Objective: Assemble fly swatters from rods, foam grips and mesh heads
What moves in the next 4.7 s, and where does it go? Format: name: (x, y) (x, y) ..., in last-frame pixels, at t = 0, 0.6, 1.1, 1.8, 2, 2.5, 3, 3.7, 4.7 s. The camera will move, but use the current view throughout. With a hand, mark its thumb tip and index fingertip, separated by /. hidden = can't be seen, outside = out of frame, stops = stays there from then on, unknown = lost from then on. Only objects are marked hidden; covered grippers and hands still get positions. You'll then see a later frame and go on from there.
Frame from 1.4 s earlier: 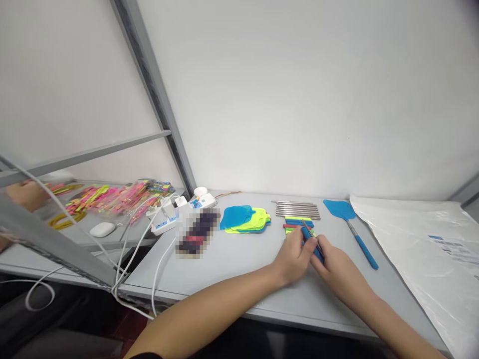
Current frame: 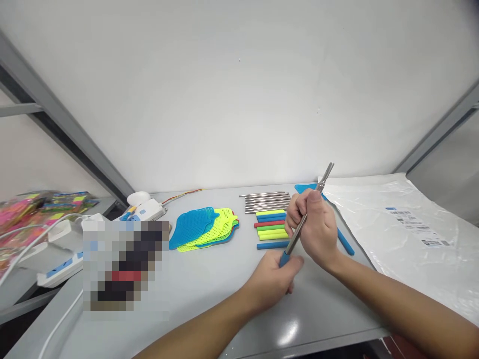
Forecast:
telescopic metal rod: (308, 211) (298, 207) (285, 217) (223, 222) (222, 218) (221, 227) (229, 228) hidden hidden
blue foam grip: (284, 260) (280, 257) (278, 254) (216, 270) (206, 280) (203, 275) (210, 280) (222, 277) (221, 267)
left hand: (302, 258)/(291, 277) (299, 253)/(285, 276) (294, 252)/(287, 272) (232, 267)/(231, 242) (213, 279)/(215, 253) (227, 286)/(228, 269) (228, 285)/(228, 275) (230, 283)/(227, 287) (218, 265)/(231, 278)
right hand: (315, 191)/(304, 214) (299, 191)/(292, 214) (269, 221)/(265, 223) (201, 215)/(213, 250) (200, 211)/(214, 244) (201, 227)/(215, 254) (209, 226)/(220, 251) (239, 185)/(244, 218) (219, 200)/(222, 226)

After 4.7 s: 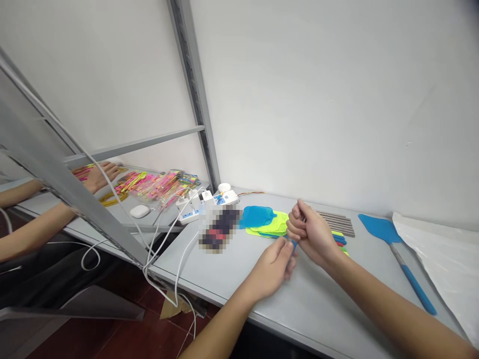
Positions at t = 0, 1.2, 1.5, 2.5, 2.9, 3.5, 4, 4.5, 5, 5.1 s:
telescopic metal rod: hidden (265, 223) (314, 215) (339, 253) (339, 251) (342, 253) (344, 252) (336, 245) stops
blue foam grip: (293, 243) (263, 272) (300, 276) (319, 301) (319, 298) (320, 293) (320, 290) (312, 291) stops
blue mesh swatter head: (257, 215) (272, 189) (342, 179) (354, 223) (350, 222) (363, 218) (363, 218) (355, 221) stops
left hand: (290, 242)/(295, 256) (263, 213)/(276, 224) (317, 218)/(324, 228) (338, 256)/(343, 268) (338, 254)/(343, 268) (342, 253)/(346, 269) (343, 255)/(349, 268) (335, 248)/(341, 261) (338, 251)/(341, 265) (337, 250)/(342, 265)
right hand: (300, 198)/(299, 216) (271, 184)/(279, 188) (349, 176)/(349, 185) (365, 223)/(357, 228) (362, 221)/(355, 228) (376, 215)/(369, 223) (375, 218)/(368, 225) (363, 220)/(358, 227) stops

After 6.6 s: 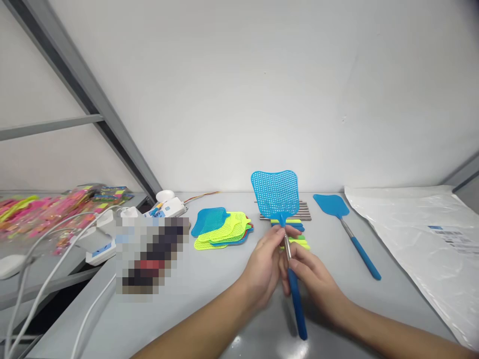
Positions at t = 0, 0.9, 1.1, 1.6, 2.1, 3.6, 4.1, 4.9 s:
telescopic metal rod: (287, 249) (287, 258) (290, 253) (287, 249) (264, 239) (230, 213) (230, 207) (224, 197)
blue foam grip: (297, 302) (317, 324) (322, 317) (325, 315) (318, 313) (333, 309) (349, 305) (380, 317)
blue mesh swatter head: (275, 194) (262, 199) (259, 198) (257, 199) (217, 179) (145, 143) (143, 138) (96, 105)
left hand: (283, 227)/(298, 233) (277, 227)/(288, 235) (279, 228)/(291, 232) (277, 227)/(291, 238) (242, 204)/(252, 210) (226, 205)/(242, 213) (252, 218)/(269, 232) (273, 225)/(292, 242)
right hand: (287, 256)/(288, 270) (290, 265)/(293, 285) (290, 259)/(297, 278) (288, 256)/(288, 271) (281, 271)/(290, 288) (286, 269)/(301, 284) (288, 250)/(298, 272) (303, 258)/(318, 278)

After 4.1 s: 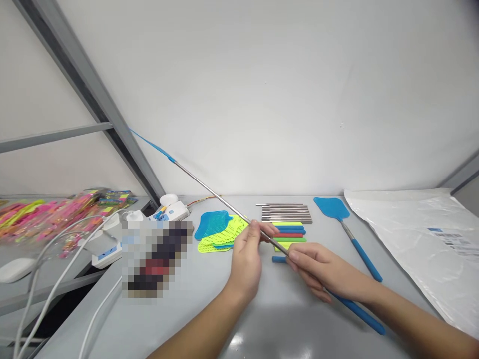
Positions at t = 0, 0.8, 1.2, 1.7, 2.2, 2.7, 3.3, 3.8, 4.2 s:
telescopic metal rod: (234, 210) (228, 200) (235, 178) (227, 183) (216, 185) (220, 180) (227, 194) (233, 204) (247, 216)
blue foam grip: (350, 304) (380, 314) (363, 295) (350, 278) (345, 281) (337, 278) (340, 281) (347, 285) (346, 284)
blue mesh swatter head: (153, 146) (114, 117) (93, 36) (105, 69) (97, 81) (104, 65) (108, 93) (107, 115) (137, 141)
left hand: (255, 221)/(271, 234) (276, 227)/(294, 243) (267, 194)/(283, 210) (272, 210)/(288, 221) (273, 218)/(288, 231) (310, 240)/(327, 246) (315, 242)/(304, 268) (270, 214)/(267, 238) (294, 231)/(284, 254)
right hand: (291, 252)/(301, 273) (305, 259)/(320, 278) (343, 271)/(366, 296) (345, 279)/(340, 285) (342, 284)/(340, 294) (333, 280)/(336, 295) stops

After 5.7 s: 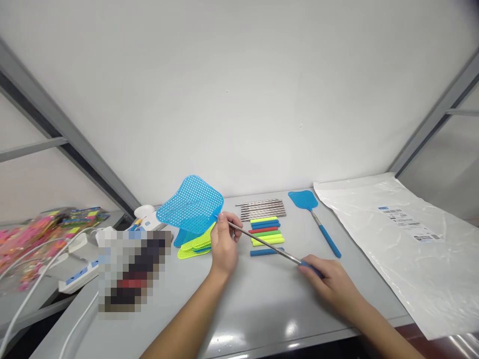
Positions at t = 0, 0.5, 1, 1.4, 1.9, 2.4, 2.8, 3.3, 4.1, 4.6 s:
telescopic metal rod: (262, 241) (289, 251) (290, 244) (315, 212) (309, 213) (308, 215) (308, 217) hidden hidden (306, 221)
blue foam grip: (311, 268) (313, 266) (307, 257) (312, 239) (316, 224) (318, 229) (319, 233) (318, 237) (318, 246) (318, 246)
blue mesh swatter head: (192, 204) (247, 222) (251, 214) (301, 194) (298, 196) (297, 198) stops
telescopic metal rod: (257, 202) (257, 202) (257, 202) (257, 202) (257, 202) (257, 202) (257, 202) (257, 202) (255, 200) (241, 231)
left hand: (221, 215)/(238, 227) (241, 226)/(257, 225) (262, 225)/(268, 229) (273, 239)/(276, 246) (253, 228)/(257, 239) (238, 221)/(244, 228) (242, 221)/(244, 231) (196, 226)/(199, 218) (250, 263)/(252, 256) (221, 236)/(229, 234)
right hand: (301, 267)/(304, 278) (302, 264)/(305, 276) (305, 259)/(302, 268) (323, 221)/(325, 231) (317, 227)/(319, 227) (319, 233)/(319, 227) (319, 235)/(321, 228) (284, 226)/(285, 222) (245, 199)/(248, 202) (252, 237)/(246, 232)

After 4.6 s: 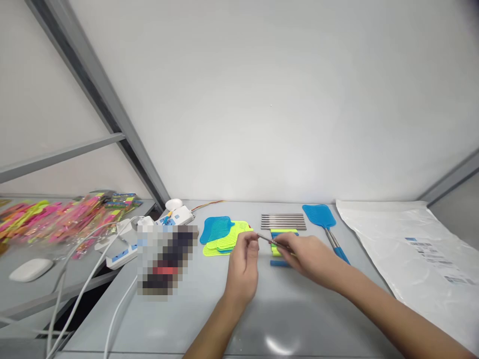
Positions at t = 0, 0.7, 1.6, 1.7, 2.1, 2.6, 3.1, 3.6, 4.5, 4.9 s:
telescopic metal rod: (269, 240) (318, 245) (338, 248) (326, 249) (312, 244) (294, 260) (258, 255) (245, 235) (251, 256) (233, 248)
blue foam grip: (283, 263) (287, 264) (284, 276) (284, 275) (284, 276) (281, 276) (258, 276) (234, 275) (225, 292) (228, 291)
left hand: (255, 244)/(260, 242) (279, 265)/(278, 262) (297, 279)/(291, 275) (296, 279)/(292, 275) (293, 277)/(293, 273) (283, 279)/(288, 276) (250, 279)/(256, 256) (214, 259)/(233, 262) (191, 256)/(215, 269) (216, 265)/(232, 277)
right hand: (282, 249)/(276, 243) (322, 254)/(316, 245) (350, 223)/(351, 255) (332, 224)/(337, 255) (307, 225)/(318, 252) (285, 253)/(271, 259) (247, 250)/(234, 271) (242, 221)/(240, 238) (233, 248)/(238, 287) (215, 242)/(220, 276)

